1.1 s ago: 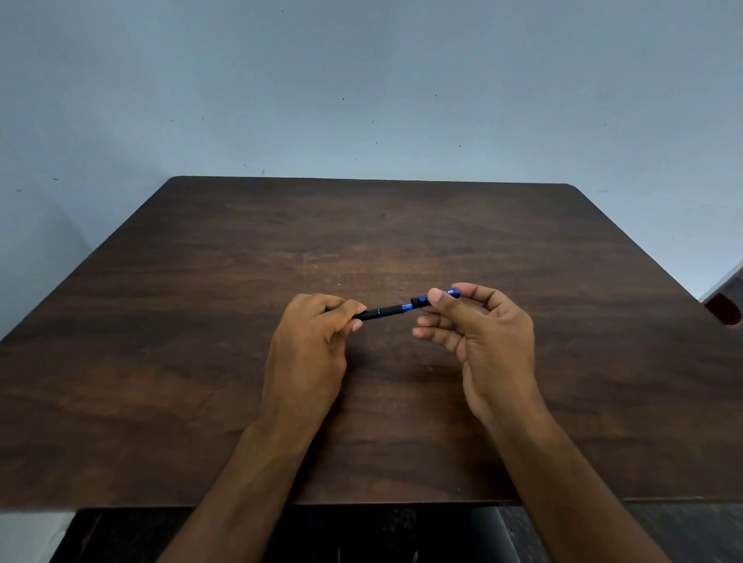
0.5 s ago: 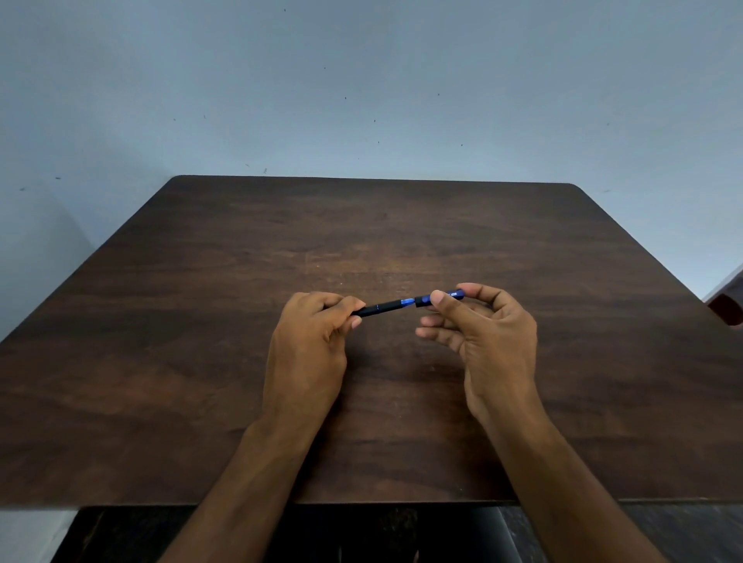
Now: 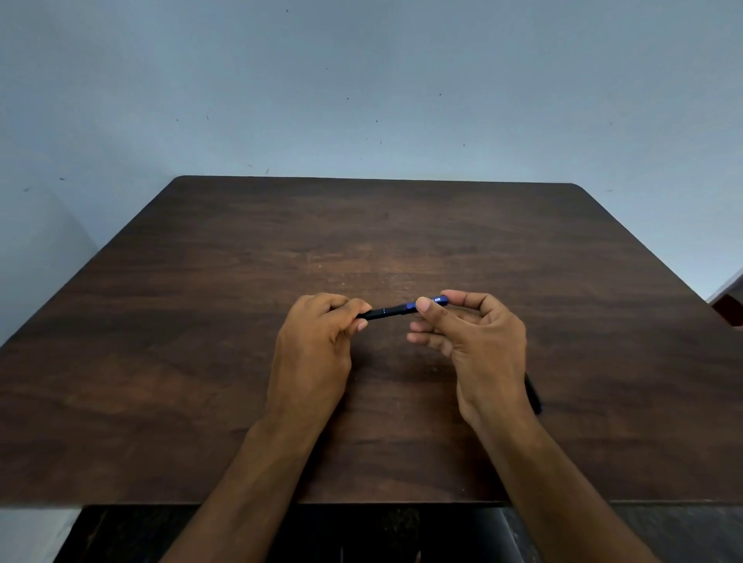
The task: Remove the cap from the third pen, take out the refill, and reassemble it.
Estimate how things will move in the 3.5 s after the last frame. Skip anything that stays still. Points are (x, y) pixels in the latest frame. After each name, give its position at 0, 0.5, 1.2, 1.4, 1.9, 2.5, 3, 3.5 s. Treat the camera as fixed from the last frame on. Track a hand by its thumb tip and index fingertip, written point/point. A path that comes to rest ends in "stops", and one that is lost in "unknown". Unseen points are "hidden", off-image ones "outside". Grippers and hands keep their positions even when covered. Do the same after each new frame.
black pen body: (370, 315) (365, 314) (363, 316) (364, 311) (382, 328) (491, 338) (488, 345) hidden
black pen cap with blue clip: (425, 304) (407, 306) (401, 307) (408, 293) (423, 279) (477, 314) (480, 322) (482, 318)
left hand: (356, 320)/(364, 304) (353, 321)/(361, 305) (352, 318)/(361, 305) (362, 313)/(364, 295) (397, 324)/(398, 301) (447, 341)/(454, 328) (454, 337)/(458, 323) (452, 331)/(456, 317)
right hand: (422, 302)/(442, 295) (433, 296)/(425, 304) (426, 296)/(417, 306) (417, 299)/(428, 289) (401, 306)/(400, 313) (483, 329)/(486, 346) (482, 337)/(491, 354) (482, 327)/(488, 334)

